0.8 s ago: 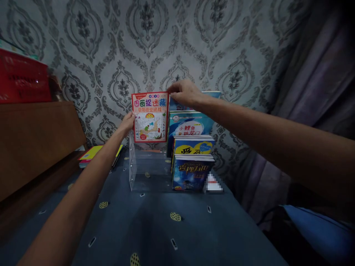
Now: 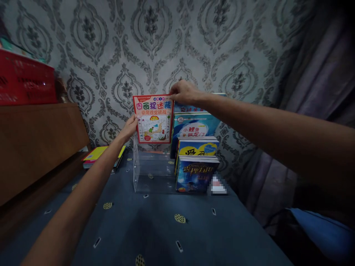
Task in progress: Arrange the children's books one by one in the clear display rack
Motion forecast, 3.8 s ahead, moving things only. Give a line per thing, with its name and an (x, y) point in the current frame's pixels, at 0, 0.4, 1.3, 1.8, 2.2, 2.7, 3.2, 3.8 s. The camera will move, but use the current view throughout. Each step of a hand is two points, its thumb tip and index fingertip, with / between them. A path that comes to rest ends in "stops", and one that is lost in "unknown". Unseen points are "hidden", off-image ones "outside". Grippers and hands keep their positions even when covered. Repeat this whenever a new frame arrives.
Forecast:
right hand: (170, 99)/(168, 99) (172, 98)/(167, 98) (168, 100)/(163, 97) (171, 97)/(168, 96) (170, 98)/(165, 98) (161, 155)/(154, 154) (156, 240)/(146, 238) (160, 248)/(150, 245)

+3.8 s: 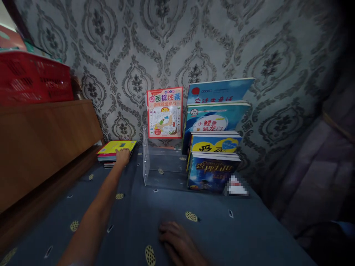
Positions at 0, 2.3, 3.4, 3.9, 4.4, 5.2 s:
yellow math workbook: (118, 147) (152, 244) (182, 253) (187, 253) stops
left hand: (130, 155)/(128, 152) (128, 230)/(124, 221) (152, 221)/(155, 211) (171, 232)/(180, 224) (159, 219)/(164, 210) (164, 224)/(169, 214)
right hand: (170, 243)/(160, 239) outside (187, 247)/(183, 218) (204, 246)/(198, 222) (204, 246)/(196, 222) (218, 231)/(203, 214)

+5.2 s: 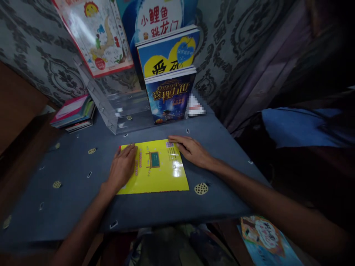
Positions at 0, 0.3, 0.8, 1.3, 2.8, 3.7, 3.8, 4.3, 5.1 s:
yellow math workbook: (150, 166) (150, 166) (150, 166) (150, 166) (157, 213) (136, 161) (142, 161) (152, 161) (154, 162)
left hand: (134, 156)/(139, 148) (172, 168)/(180, 159) (173, 202)/(190, 189) (133, 205)/(146, 190) (128, 218)/(132, 200) (105, 165)/(117, 159) (115, 162)/(122, 156) (128, 156)/(128, 147) (132, 148)/(135, 141)
right hand: (176, 144)/(165, 137) (176, 146)/(166, 139) (175, 149)/(164, 140) (173, 151)/(165, 141) (199, 227)/(188, 217) (160, 160)/(160, 162) (161, 161)/(164, 162) (163, 158)/(172, 159) (134, 151)/(129, 143)

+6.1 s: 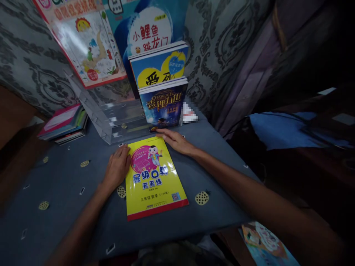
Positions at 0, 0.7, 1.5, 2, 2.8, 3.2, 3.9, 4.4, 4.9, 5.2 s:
yellow math workbook: (152, 174) (152, 174) (152, 174) (152, 174) (150, 174) (138, 174) (133, 165) stops
left hand: (129, 155)/(131, 149) (160, 155)/(167, 148) (171, 212)/(188, 203) (142, 232)/(160, 215) (115, 219)/(128, 205) (96, 182)/(107, 175) (141, 167)/(143, 162) (166, 181)/(165, 170) (164, 179)/(165, 172) (163, 177)/(166, 173)
right hand: (161, 136)/(154, 130) (161, 135)/(154, 131) (161, 142)/(153, 136) (161, 143)/(152, 138) (163, 147)/(157, 142) (171, 177)/(164, 171) (164, 162)/(155, 158) (160, 148)/(152, 141) (160, 152)/(154, 145) (165, 160)/(156, 154)

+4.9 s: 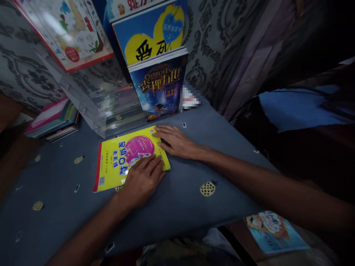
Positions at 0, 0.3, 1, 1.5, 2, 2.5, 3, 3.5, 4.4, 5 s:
yellow math workbook: (130, 156) (130, 156) (130, 156) (130, 156) (130, 156) (129, 158) (131, 173) (133, 172) (130, 177) (130, 177)
left hand: (164, 171)/(165, 163) (163, 169)/(166, 164) (161, 166)/(169, 164) (161, 165)/(167, 168) (163, 170)/(166, 169) (120, 145)/(122, 140) (114, 159)/(110, 166) (115, 158)/(114, 166) (135, 225)/(143, 211) (130, 228)/(141, 216)
right hand: (158, 143)/(151, 136) (165, 151)/(154, 145) (168, 156)/(155, 151) (167, 156)/(156, 153) (166, 163)/(155, 161) (166, 173)/(156, 167) (172, 151)/(162, 152) (169, 139)/(159, 140) (157, 201)/(140, 200) (156, 220)/(135, 219)

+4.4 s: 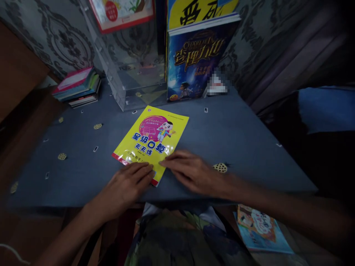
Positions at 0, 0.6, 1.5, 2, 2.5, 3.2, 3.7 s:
yellow math workbook: (152, 141) (152, 141) (152, 141) (153, 144) (152, 140) (154, 137) (147, 127)
left hand: (148, 183)/(156, 175) (145, 184)/(155, 178) (141, 147)/(146, 144) (146, 121)/(144, 120) (145, 116)/(141, 116) (140, 109)/(137, 114) (121, 95)/(128, 106)
right hand: (173, 168)/(157, 163) (170, 181)/(153, 175) (166, 200)/(151, 200) (170, 160)/(162, 141) (169, 151)/(174, 123) (172, 141)/(173, 121) (170, 111)/(160, 121)

